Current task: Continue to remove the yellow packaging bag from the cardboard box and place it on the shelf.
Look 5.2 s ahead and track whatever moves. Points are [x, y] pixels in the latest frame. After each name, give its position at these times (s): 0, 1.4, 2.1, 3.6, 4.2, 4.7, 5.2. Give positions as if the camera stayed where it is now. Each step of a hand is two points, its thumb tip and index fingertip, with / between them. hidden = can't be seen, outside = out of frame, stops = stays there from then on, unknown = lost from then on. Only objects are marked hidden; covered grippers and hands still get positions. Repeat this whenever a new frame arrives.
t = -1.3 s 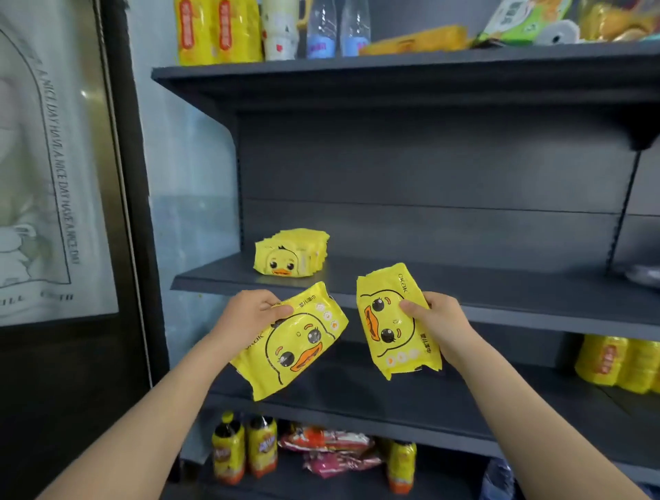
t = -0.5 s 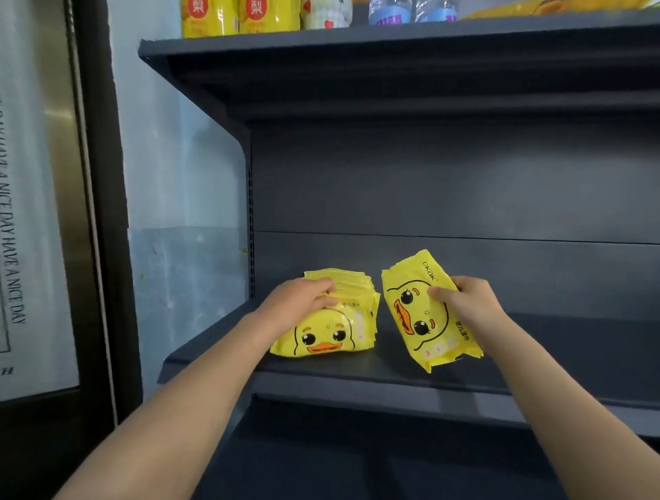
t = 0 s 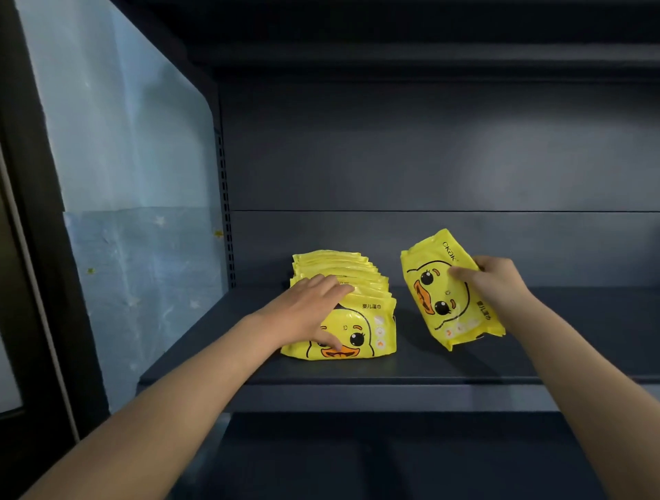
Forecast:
yellow duck wipes pack: [449, 290] [330, 334] [341, 334] [377, 337] stops
left hand: [346, 344]/[352, 282] [297, 348]/[293, 271] [312, 311]/[301, 261] outside outside outside outside
right hand: [450, 267]/[450, 269] [330, 354]/[324, 281] [353, 317]/[360, 270] outside outside outside outside

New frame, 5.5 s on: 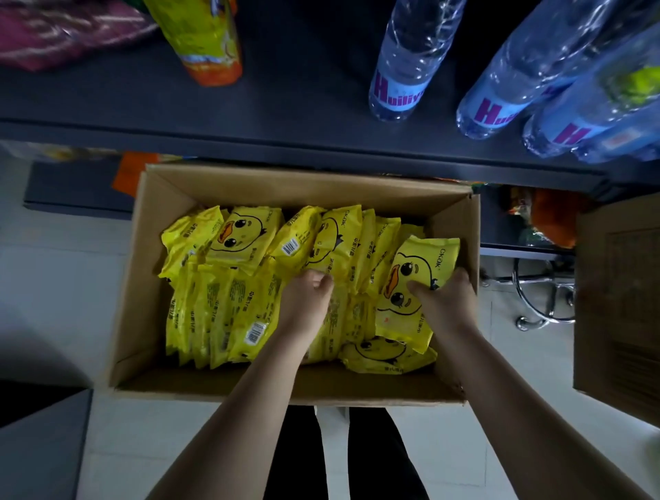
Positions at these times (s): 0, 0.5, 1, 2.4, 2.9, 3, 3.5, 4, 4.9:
yellow duck wipes pack: [415, 291] [420, 281] [423, 280] hidden hidden hidden hidden hidden hidden
left hand: [330, 272]/[329, 276] [338, 248]/[358, 257] [337, 249]/[349, 254] unknown
right hand: [411, 281]/[436, 277] [416, 271]/[437, 265] [418, 271]/[440, 259] unknown

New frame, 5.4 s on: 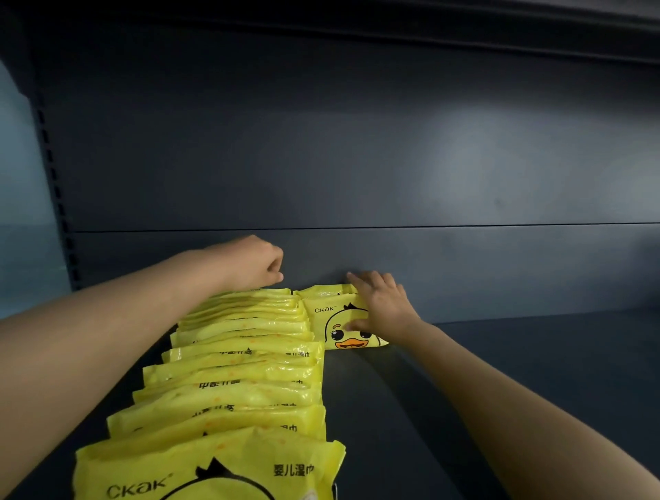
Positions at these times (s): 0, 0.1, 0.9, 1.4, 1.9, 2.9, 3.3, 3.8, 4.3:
left hand: [283, 274]/[274, 276] [280, 277]/[272, 277] [299, 293]/[297, 283] [339, 261]/[327, 250] [614, 333]/[540, 295] unknown
right hand: [342, 325]/[347, 271] [338, 330]/[348, 269] [334, 316]/[337, 271] [395, 296]/[395, 262] outside/[646, 276] unknown

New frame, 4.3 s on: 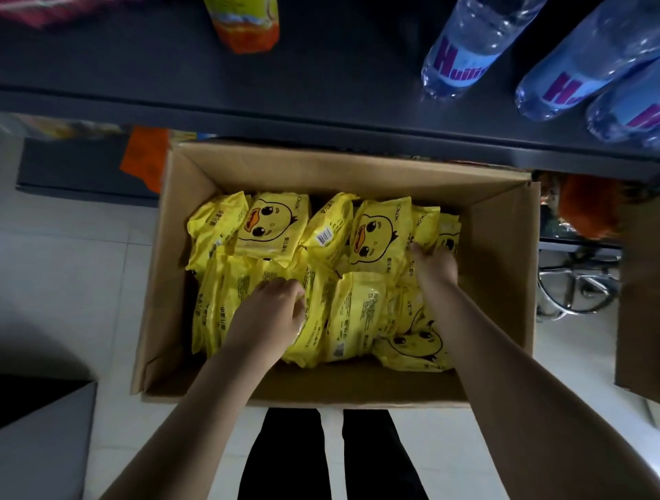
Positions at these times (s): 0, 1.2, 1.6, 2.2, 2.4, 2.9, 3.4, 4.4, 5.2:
yellow duck wipes pack: [378, 235] [378, 235] [393, 235] [417, 234] [426, 239] [232, 258] hidden hidden hidden
yellow duck wipes pack: [423, 233] [476, 247] [462, 251] [485, 245] [519, 239] [518, 243] hidden hidden hidden
left hand: [302, 296]/[301, 289] [399, 246]/[416, 260] unknown
right hand: [413, 242]/[424, 255] [504, 246]/[501, 251] [485, 253]/[485, 257] [515, 247]/[512, 254] [549, 246]/[544, 253] outside unknown

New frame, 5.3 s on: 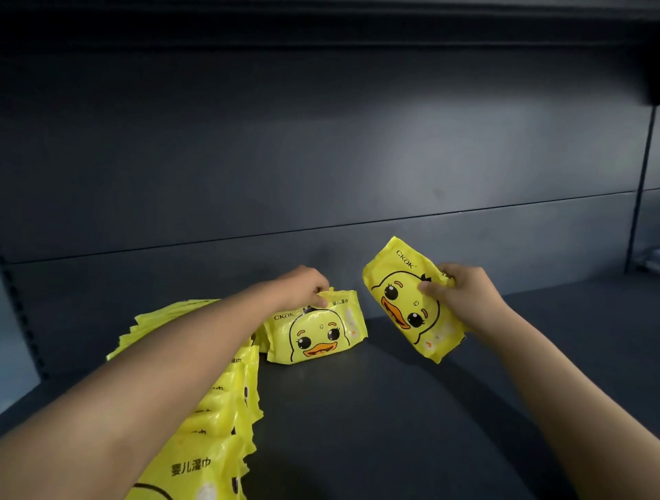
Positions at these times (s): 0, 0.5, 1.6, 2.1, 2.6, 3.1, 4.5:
yellow duck wipes pack: [315, 329] [300, 330] hidden hidden hidden hidden hidden
yellow duck wipes pack: [412, 299] [396, 304] [300, 334] [312, 335] [312, 335] [312, 335] hidden
left hand: [328, 305]/[317, 304] [311, 302]/[300, 299] [237, 289]/[229, 295] [290, 290]/[276, 289] outside/[494, 459] unknown
right hand: [420, 281]/[421, 279] [398, 286]/[399, 282] [292, 340]/[295, 290] [383, 336]/[385, 299] outside unknown

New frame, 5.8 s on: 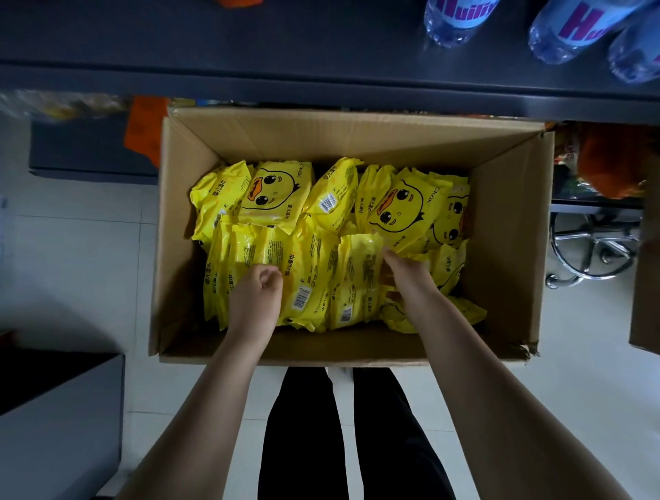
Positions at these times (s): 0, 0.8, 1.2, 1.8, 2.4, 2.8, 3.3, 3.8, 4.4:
yellow duck wipes pack: [274, 193] [263, 181] [262, 187] [303, 195] [279, 190] hidden hidden hidden hidden
yellow duck wipes pack: [401, 209] [401, 209] [401, 209] [404, 208] [454, 202] hidden hidden hidden hidden
left hand: [273, 264]/[272, 259] [294, 169]/[293, 189] [271, 192]/[277, 203] [300, 202]/[279, 210] [253, 195]/[249, 186] unknown
right hand: [382, 245]/[379, 263] [394, 211]/[383, 220] [426, 209]/[420, 225] [403, 210]/[419, 217] [464, 197]/[476, 191] unknown

